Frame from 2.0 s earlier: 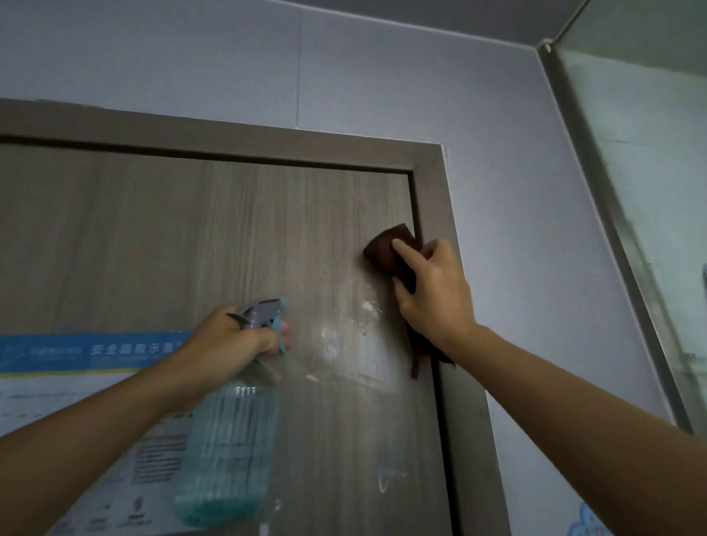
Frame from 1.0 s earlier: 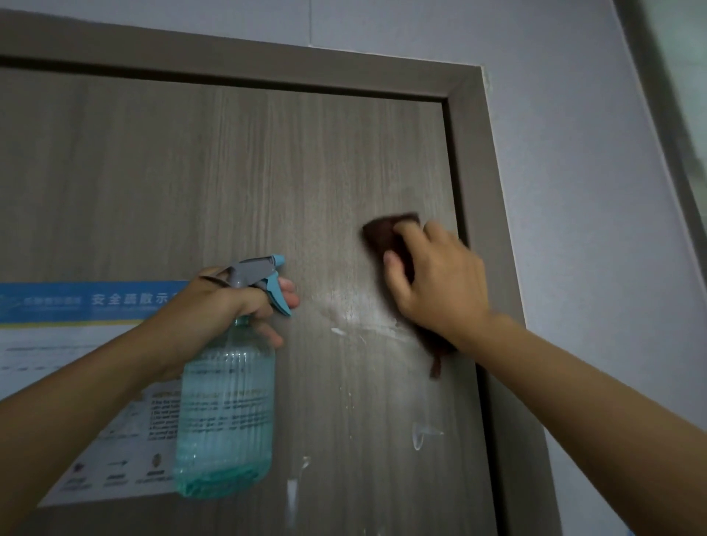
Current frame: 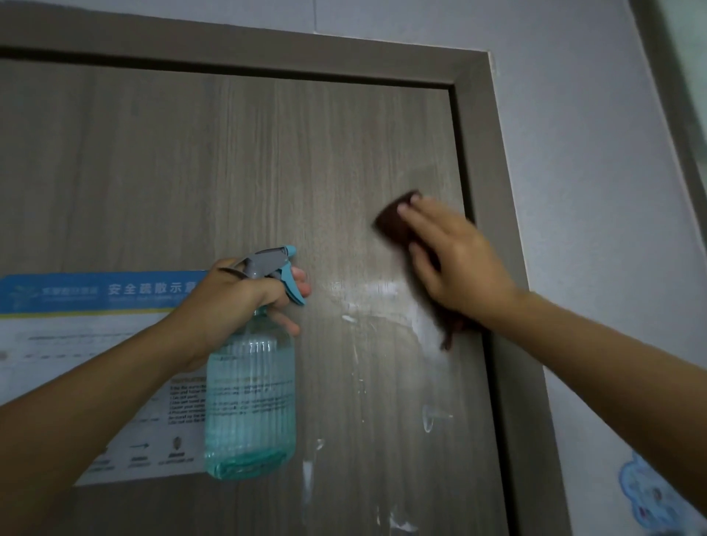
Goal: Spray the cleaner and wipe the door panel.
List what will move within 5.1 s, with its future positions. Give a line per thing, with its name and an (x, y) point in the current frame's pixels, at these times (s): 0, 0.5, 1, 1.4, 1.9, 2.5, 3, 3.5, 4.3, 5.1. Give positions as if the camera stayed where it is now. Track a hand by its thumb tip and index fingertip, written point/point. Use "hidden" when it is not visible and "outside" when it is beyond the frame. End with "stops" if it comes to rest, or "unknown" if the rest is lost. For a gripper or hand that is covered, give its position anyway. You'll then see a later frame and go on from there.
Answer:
clear teal spray bottle: (251, 372) (252, 371) (220, 440) (203, 475) outside outside outside outside outside outside
dark brown cloth: (408, 238) (365, 304) (327, 374) (319, 298) (452, 361) (485, 372) (430, 431) outside (377, 388) (297, 479)
left hand: (271, 305)/(293, 284) (282, 303)/(302, 283) (254, 352)/(280, 326) (238, 379)/(261, 355) (340, 460)/(364, 439) (434, 522)/(431, 512) outside/(388, 504) outside outside outside
right hand: (415, 244)/(408, 207) (372, 304)/(360, 277) (334, 386)/(315, 358) (328, 320)/(313, 268) (458, 369)/(457, 320) (495, 384)/(486, 336) (438, 438)/(431, 395) outside/(385, 507) (384, 397)/(381, 353) (315, 490)/(302, 447)

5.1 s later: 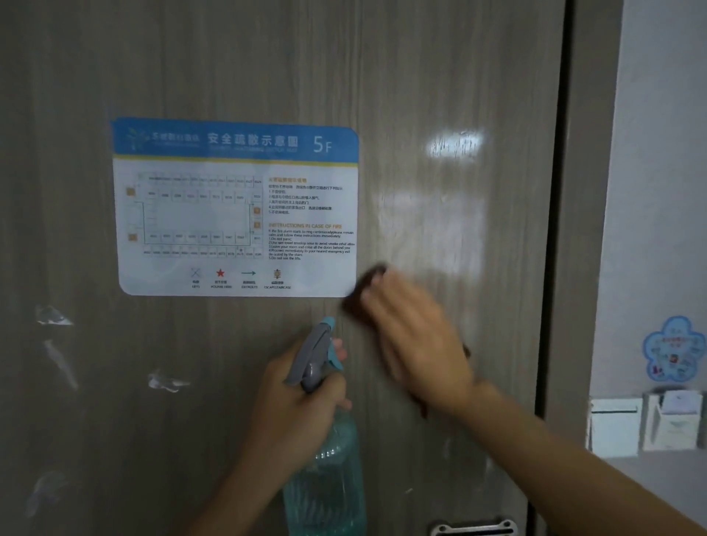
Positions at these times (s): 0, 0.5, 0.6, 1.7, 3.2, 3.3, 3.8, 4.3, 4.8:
clear teal spray bottle: (328, 450) (325, 436) (325, 436) (361, 450) outside outside outside outside outside
dark brown cloth: (373, 309) (417, 223) (386, 286) (467, 264) (498, 400) (520, 414) (561, 477) (544, 468) (459, 455)
left hand: (334, 380)/(345, 349) (344, 369)/(359, 337) (342, 370)/(359, 341) (369, 376)/(389, 345) (454, 514)/(453, 520) (459, 526)/(462, 530) outside outside outside
right hand: (387, 319)/(378, 287) (419, 228)/(431, 193) (394, 304)/(397, 256) (474, 280)/(482, 231) (507, 431)/(496, 369) (532, 445)/(527, 379) (562, 500)/(583, 437) (543, 491)/(571, 432) (457, 487)/(476, 429)

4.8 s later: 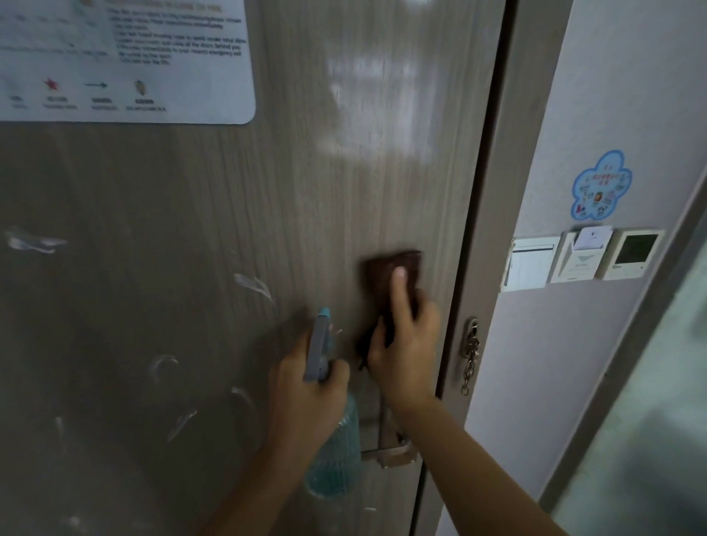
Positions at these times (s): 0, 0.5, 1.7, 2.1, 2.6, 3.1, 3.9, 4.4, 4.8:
clear teal spray bottle: (337, 425) (299, 418) (263, 422) (238, 423) (193, 423) (168, 420) (139, 428) (97, 426) (42, 417)
dark brown cloth: (386, 296) (385, 293) (331, 257) (321, 285) (291, 218) (270, 238) (200, 313) (197, 287) (195, 208)
left hand: (331, 366)/(334, 363) (293, 360)/(296, 357) (261, 348)/(263, 340) (239, 360)/(243, 357) (199, 355)/(207, 328) (181, 353)/(176, 344) (151, 360)/(148, 335) (113, 356)/(103, 333) (45, 345)/(47, 325)
right hand: (383, 324)/(402, 271) (371, 302)/(409, 261) (325, 244)/(350, 221) (315, 277)/(338, 252) (283, 209)/(315, 176) (266, 221)/(292, 194) (209, 321)/(204, 278) (197, 291)/(208, 248) (186, 190)/(214, 150)

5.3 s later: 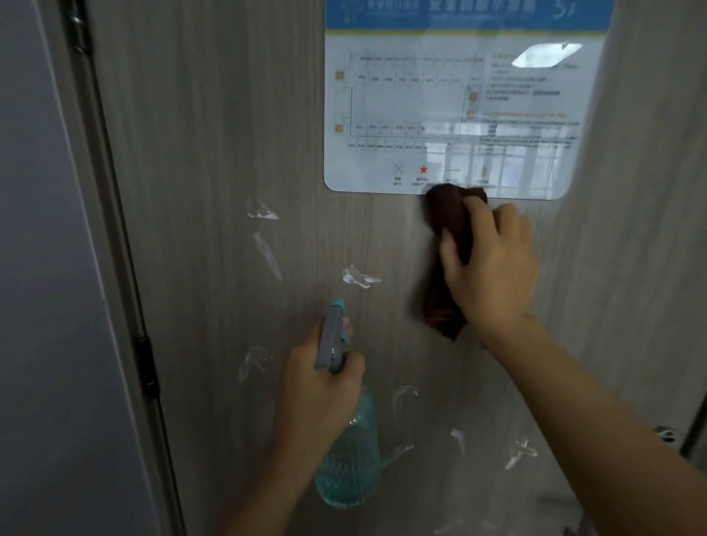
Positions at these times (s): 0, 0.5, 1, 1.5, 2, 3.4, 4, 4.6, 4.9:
clear teal spray bottle: (351, 425) (351, 429) (386, 416) (369, 414) (321, 413) (278, 383) (258, 340) (245, 347) (244, 367)
dark brown cloth: (450, 249) (459, 284) (450, 279) (450, 281) (355, 293) (337, 288) (342, 256) (321, 152) (287, 118)
left hand: (352, 360)/(360, 341) (361, 349)/(370, 337) (383, 334)/(387, 343) (352, 346)/(361, 336) (320, 346)/(322, 337) (282, 329)/(275, 323) (259, 278)/(255, 279) (254, 272)/(247, 290) (255, 290)/(246, 309)
right hand: (452, 234)/(472, 208) (461, 273)/(482, 246) (452, 272)/(471, 242) (451, 269)/(473, 242) (357, 293)/(368, 262) (341, 290)/(351, 256) (339, 246)/(355, 222) (317, 135)/(332, 102) (279, 107)/(292, 75)

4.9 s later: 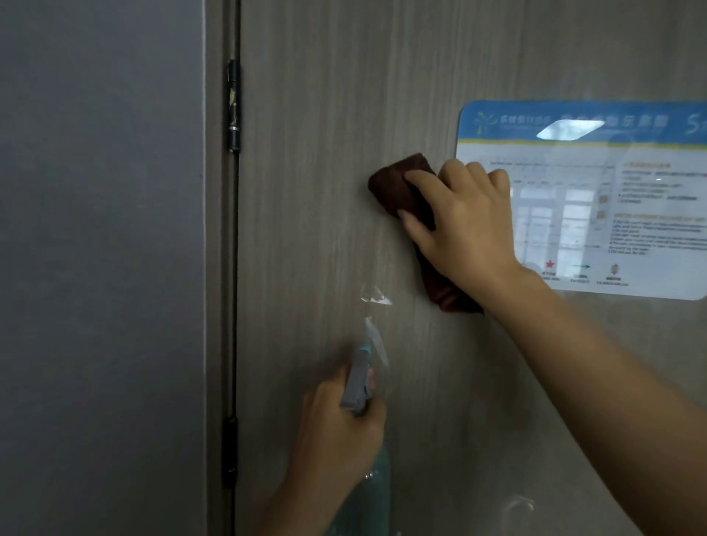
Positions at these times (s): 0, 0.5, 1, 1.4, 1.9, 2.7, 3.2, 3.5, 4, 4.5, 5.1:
clear teal spray bottle: (369, 475) (337, 455) (308, 408) (296, 405) (298, 398) (296, 427) (301, 531) outside outside outside outside
dark brown cloth: (415, 212) (389, 300) (394, 263) (398, 255) (361, 351) (365, 344) (364, 386) (415, 411) (430, 439) (406, 433) (369, 434)
left hand: (374, 381)/(366, 404) (345, 373)/(349, 366) (322, 329)/(329, 320) (307, 329)/(314, 321) (310, 321)/(322, 293) (304, 351)/(317, 334) (310, 440)/(315, 425) (323, 525)/(329, 508) (344, 528)/(352, 505) outside/(322, 504) (266, 529)/(277, 494)
right hand: (411, 203)/(424, 175) (388, 301)/(400, 265) (392, 262)/(408, 226) (400, 254)/(411, 212) (375, 350)/(356, 327) (395, 344)/(361, 319) (386, 385)/(363, 358) (428, 424)/(421, 385) (440, 468)/(448, 416) (403, 433)/(425, 398) (352, 417)/(392, 395)

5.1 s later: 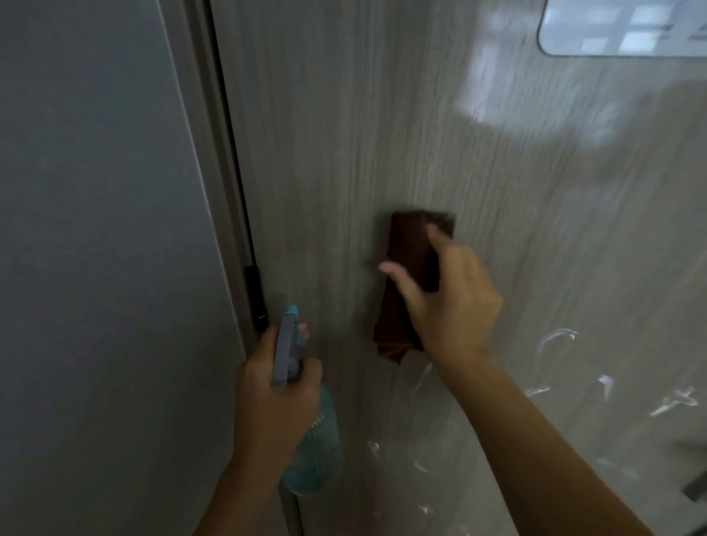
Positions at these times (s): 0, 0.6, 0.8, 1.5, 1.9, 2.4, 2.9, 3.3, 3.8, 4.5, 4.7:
clear teal spray bottle: (314, 422) (320, 413) (322, 418) (353, 411) (411, 407) (521, 408) outside outside outside outside outside
dark brown cloth: (410, 274) (379, 309) (369, 346) (479, 253) (475, 316) (572, 325) outside outside outside outside outside
left hand: (306, 362)/(313, 333) (314, 353)/(317, 331) (319, 354)/(321, 325) (349, 348)/(351, 332) (411, 341)/(415, 316) (522, 344)/(534, 305) outside outside outside outside outside
right hand: (390, 257)/(436, 233) (373, 291)/(397, 264) (359, 336)/(374, 306) (482, 216)/(517, 198) (468, 302)/(487, 274) (578, 298)/(597, 276) outside outside outside outside outside

